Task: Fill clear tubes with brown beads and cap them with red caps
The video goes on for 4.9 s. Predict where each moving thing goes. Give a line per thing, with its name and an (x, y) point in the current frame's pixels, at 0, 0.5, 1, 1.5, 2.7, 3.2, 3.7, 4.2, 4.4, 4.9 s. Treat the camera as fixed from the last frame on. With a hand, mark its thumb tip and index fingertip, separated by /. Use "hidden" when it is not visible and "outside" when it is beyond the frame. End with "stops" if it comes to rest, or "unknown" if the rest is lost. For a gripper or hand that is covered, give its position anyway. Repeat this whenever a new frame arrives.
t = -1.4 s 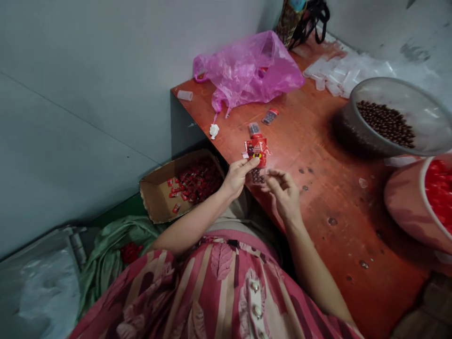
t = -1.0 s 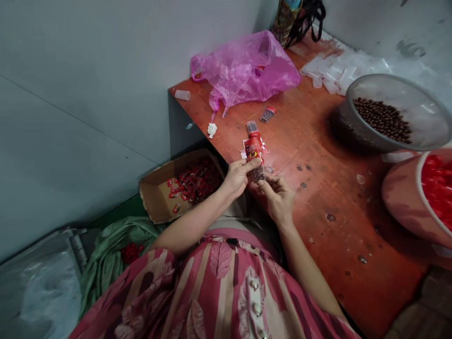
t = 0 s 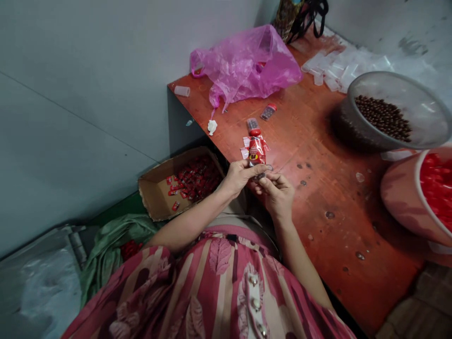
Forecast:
bead-filled tube with red cap: (258, 169) (258, 168) (210, 175) hidden hidden hidden hidden hidden hidden hidden
red printed label sleeve: (257, 155) (259, 159) (211, 171) hidden hidden hidden hidden hidden hidden hidden
bead-filled tube with red cap: (254, 126) (254, 126) (254, 126) (254, 126) (254, 126) (254, 126) (262, 131) (248, 168) (253, 166) (253, 164)
red printed label sleeve: hidden hidden hidden hidden (240, 155) (238, 155) (228, 152) (239, 154) (241, 152) (243, 149)
left hand: (268, 166)/(263, 170) (265, 167)/(260, 173) (213, 171)/(210, 170) (252, 153)/(255, 150) (240, 152)/(239, 161) (240, 156)/(238, 163) (229, 148)/(227, 156) (241, 148)/(239, 156) (246, 150)/(244, 157) (251, 155)/(245, 155)
right hand: (261, 178)/(265, 177) (261, 179)/(265, 180) (247, 175)/(253, 172) (258, 174)/(261, 175) (252, 143)/(257, 139) (254, 128)/(243, 122) (268, 135)/(270, 135) (254, 171)/(258, 180) (261, 170)/(259, 177) (260, 170)/(256, 170)

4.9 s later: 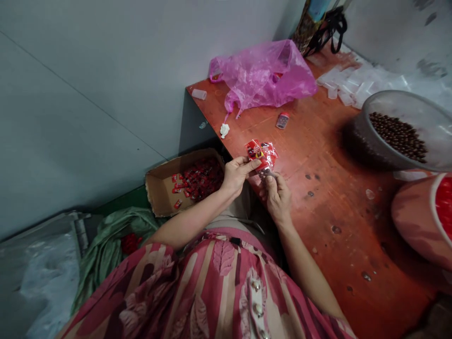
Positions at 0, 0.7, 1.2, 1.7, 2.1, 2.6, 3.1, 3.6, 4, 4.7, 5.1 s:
red printed label sleeve: (255, 154) (257, 153) (259, 156) (260, 157) (261, 159) (257, 164) hidden hidden hidden hidden hidden
bead-filled tube with red cap: (282, 121) (282, 121) (282, 121) (282, 121) (282, 121) (282, 121) (282, 121) (282, 121) (282, 121) (281, 120) (272, 138)
red printed label sleeve: hidden hidden hidden hidden hidden hidden hidden hidden (265, 160) (245, 154) (235, 149)
left hand: (262, 160)/(256, 160) (265, 160)/(259, 164) (266, 164)/(256, 175) (268, 168)/(270, 177) (264, 166)/(259, 177) (261, 169)/(257, 175) (239, 170)/(236, 160) (265, 163)/(269, 163) (268, 156)/(264, 158) (249, 150)/(243, 159) (235, 144)/(235, 148)
right hand: (269, 176)/(264, 176) (263, 179)/(264, 178) (263, 178)/(263, 182) (262, 180)/(260, 185) (262, 178)/(263, 181) (258, 180)/(259, 182) (270, 177)/(272, 179) (283, 166)/(283, 168) (272, 154)/(279, 150) (281, 118)/(287, 127) (270, 140)/(277, 140)

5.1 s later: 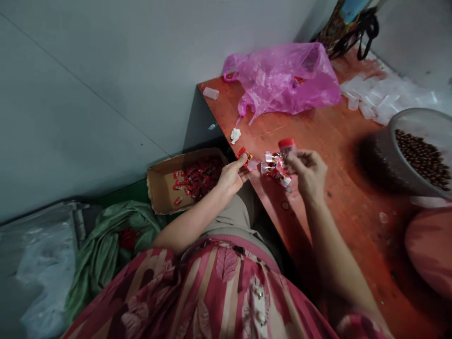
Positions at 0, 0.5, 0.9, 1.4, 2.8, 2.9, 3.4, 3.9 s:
bead-filled tube with red cap: (288, 152) (272, 187) (282, 190) (285, 187) hidden hidden hidden hidden
red printed label sleeve: (246, 159) (260, 167) (273, 169) (274, 169) hidden hidden hidden hidden
pile of red label sleeves: (275, 168) (275, 168) (275, 168) (275, 168) (275, 165) (275, 163) (259, 150) (247, 142)
left hand: (247, 154)/(247, 158) (264, 161)/(262, 166) (282, 174)/(277, 179) (289, 181)/(280, 184) (214, 207)/(214, 209) (216, 208)/(216, 209) (237, 185)/(238, 178) (241, 202)/(246, 196)
right hand: (287, 154)/(293, 154) (270, 192)/(276, 186) (276, 193)/(281, 190) (280, 189)/(282, 188) (274, 180)/(285, 160) (273, 174)/(283, 155) (262, 153)/(266, 139) (261, 123)/(264, 113)

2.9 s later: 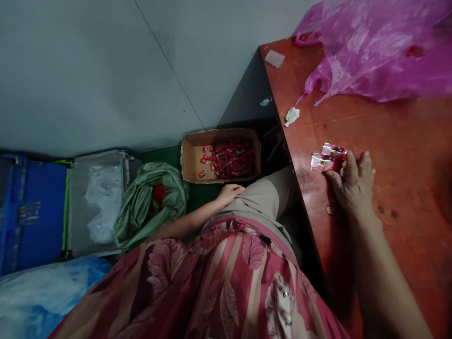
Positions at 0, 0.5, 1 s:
pile of red label sleeves: (332, 159) (316, 139) (303, 126)
left hand: (244, 189)/(244, 190) (280, 172)/(284, 165) (279, 191)/(286, 186)
right hand: (323, 171)/(345, 152) (318, 143)/(327, 127) (334, 105)/(340, 93)

